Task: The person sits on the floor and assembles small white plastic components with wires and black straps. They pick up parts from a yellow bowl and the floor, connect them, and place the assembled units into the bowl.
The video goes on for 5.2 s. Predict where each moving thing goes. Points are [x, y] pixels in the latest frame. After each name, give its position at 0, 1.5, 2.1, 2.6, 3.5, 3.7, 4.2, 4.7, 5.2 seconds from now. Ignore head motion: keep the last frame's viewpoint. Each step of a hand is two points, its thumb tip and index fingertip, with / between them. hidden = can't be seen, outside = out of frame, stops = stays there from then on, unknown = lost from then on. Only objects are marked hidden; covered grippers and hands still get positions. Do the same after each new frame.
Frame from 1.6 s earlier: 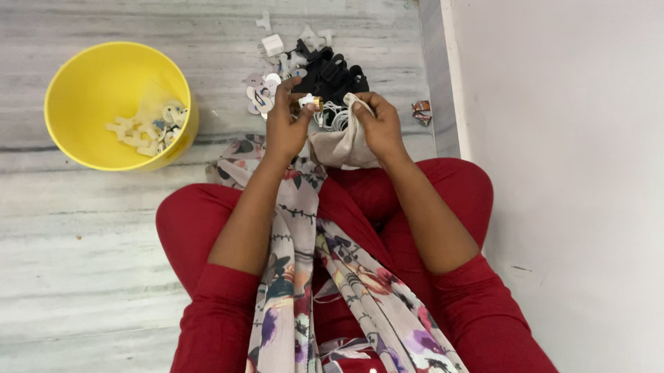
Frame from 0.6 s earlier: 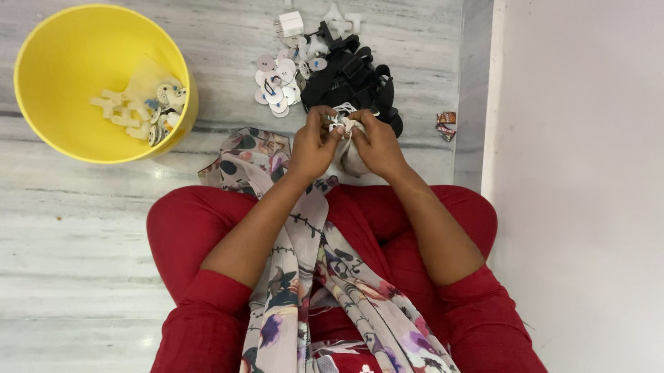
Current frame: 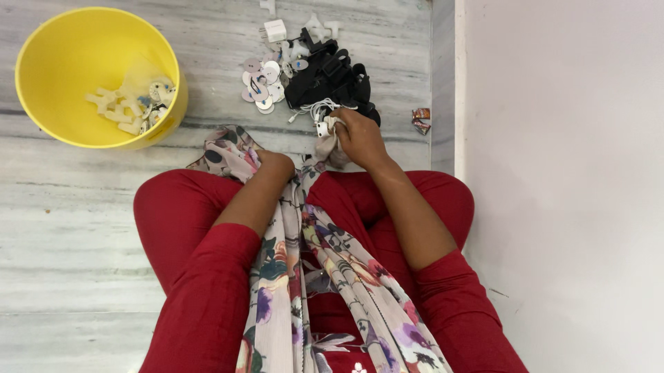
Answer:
beige cloth: [332, 148] [330, 140] [337, 140] [323, 123] [309, 132] [309, 129] [315, 142] [350, 151] [337, 149]
small white and copper component: [324, 128] [322, 119] [305, 102] [317, 110] [303, 123] [297, 121] [227, 91] [138, 52] hidden
left hand: [287, 174]/[279, 172] [314, 115]/[319, 116] [299, 97]/[300, 92] [319, 110]/[319, 101] [289, 100]/[301, 110] [282, 99]/[294, 105] [298, 108]/[294, 104] [151, 45]/[115, 23] [167, 92]/[140, 79]
right hand: [337, 124]/[332, 114] [332, 118]/[330, 106] [346, 107]/[349, 98] [324, 115]/[326, 97] [314, 127]/[302, 113] [318, 127]/[310, 117] [310, 126]/[308, 117] [374, 125]/[383, 113] [352, 132]/[350, 102]

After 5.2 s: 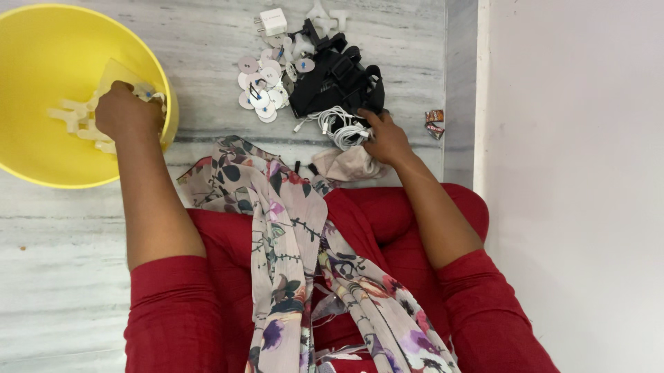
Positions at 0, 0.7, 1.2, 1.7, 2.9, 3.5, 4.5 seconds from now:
white disc with dark holes: hidden [336, 144] [331, 140] [310, 139] [319, 145] [316, 146] [318, 150]
left hand: [159, 104]/[126, 91] [330, 144]/[334, 138] [323, 136]/[328, 136] [301, 125]/[319, 121] [334, 144]/[336, 119] [328, 140]/[333, 123] [335, 141]/[339, 134]
right hand: [364, 145]/[362, 112] [345, 154]/[347, 144] [346, 149]/[346, 138] [350, 148]/[349, 140] [341, 152]/[342, 131] [338, 147]/[341, 139] [344, 144]/[346, 138]

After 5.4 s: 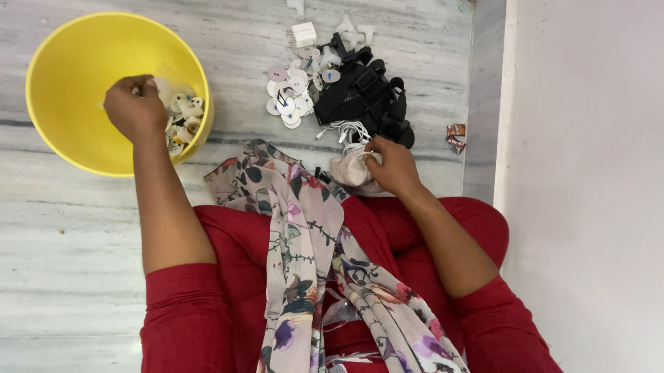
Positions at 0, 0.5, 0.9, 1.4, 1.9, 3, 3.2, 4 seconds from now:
beige cloth: [353, 168] [354, 166] [363, 170] [352, 165] [348, 167] [343, 166] [338, 165] [338, 168]
white disc with dark holes: hidden [287, 116] [346, 153] [344, 144] [342, 141] [343, 143] [319, 117] hidden
left hand: [148, 80]/[148, 78] [269, 89]/[300, 93] [314, 123]/[351, 122] [322, 123]/[352, 131] [312, 120]/[352, 121] [326, 128]/[354, 129] [309, 104]/[326, 102] [178, 83]/[162, 62]
right hand: [366, 156]/[369, 149] [362, 147]/[365, 141] [359, 143]/[360, 132] [348, 150]/[349, 139] [352, 149]/[352, 141] [346, 156]/[345, 148] [341, 167]/[342, 160] [344, 172]/[344, 165]

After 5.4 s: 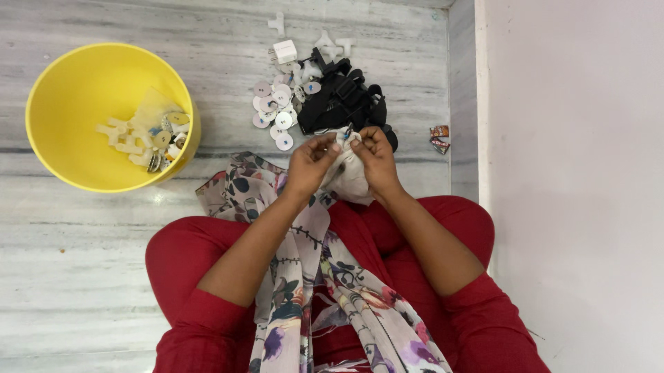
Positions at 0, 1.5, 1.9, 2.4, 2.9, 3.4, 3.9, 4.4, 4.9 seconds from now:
beige cloth: [350, 174] [343, 172] [343, 172] [351, 176] [349, 176] [336, 175] [335, 183] [338, 183] [340, 182]
white disc with blue part and wire: [344, 138] [338, 136] [338, 138] [344, 159] [341, 146] [328, 133] hidden hidden hidden
left hand: [339, 148]/[336, 140] [333, 146]/[333, 144] [336, 147]/[334, 146] [339, 148]/[336, 151] [333, 147]/[331, 147] [321, 134]/[318, 134] [155, 134]/[156, 128] [294, 141]/[293, 132] [294, 143]/[291, 133]
right hand: [352, 141]/[354, 137] [344, 147]/[346, 142] [345, 145]/[348, 139] [354, 155]/[352, 149] [349, 147]/[350, 140] [338, 164]/[337, 157] [344, 174]/[341, 167] stops

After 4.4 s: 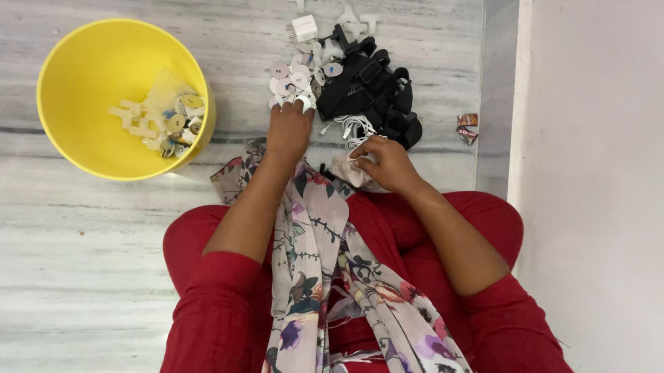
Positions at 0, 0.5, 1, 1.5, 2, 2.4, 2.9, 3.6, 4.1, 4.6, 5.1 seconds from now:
white disc with blue part: [304, 123] [309, 123] [346, 131] [357, 147] [361, 143] [358, 138] [356, 135] [356, 130] [283, 71] hidden hidden
left hand: [307, 123]/[307, 113] [307, 124]/[304, 113] [342, 132]/[346, 129] [354, 146]/[356, 142] [357, 145]/[360, 139] [355, 143]/[353, 133] [353, 142]/[349, 135] [354, 140]/[348, 138] [281, 82]/[279, 77] [187, 83]/[168, 66] [304, 104]/[304, 92]
right hand: [355, 165]/[354, 157] [358, 161]/[357, 154] [362, 142]/[362, 134] [365, 139]/[364, 133] [368, 134]/[367, 128] [365, 138]/[367, 132] [366, 138]/[366, 132] [364, 139]/[366, 134] [342, 186]/[340, 178] [353, 178]/[350, 172] [353, 178]/[349, 174]

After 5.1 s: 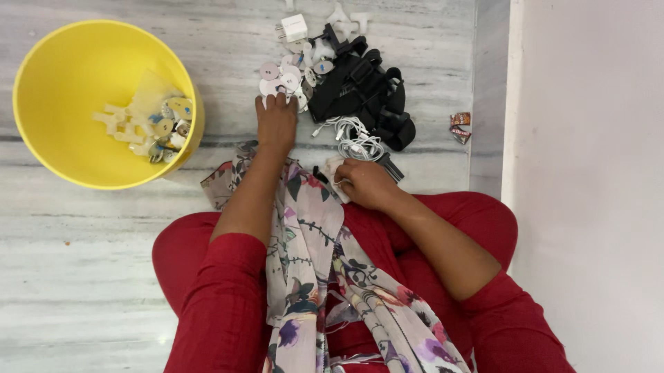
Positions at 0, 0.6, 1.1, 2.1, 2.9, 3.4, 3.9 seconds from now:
beige cloth: [335, 174] [353, 167] [354, 172] [344, 173] stops
white disc with dark holes: hidden [324, 130] [343, 141] [348, 131] [350, 132] [350, 133] [230, 76]
left hand: [293, 112]/[292, 101] [323, 125]/[319, 116] [342, 139]/[344, 128] [338, 138]/[343, 122] [342, 138]/[347, 124] [339, 137]/[346, 127] [226, 75]/[230, 62]
right hand: [344, 186]/[340, 182] [369, 133]/[369, 128] [347, 152]/[351, 137] [349, 150]/[352, 143] [353, 147]/[355, 141] [352, 150]/[353, 145] [357, 153]/[357, 145]

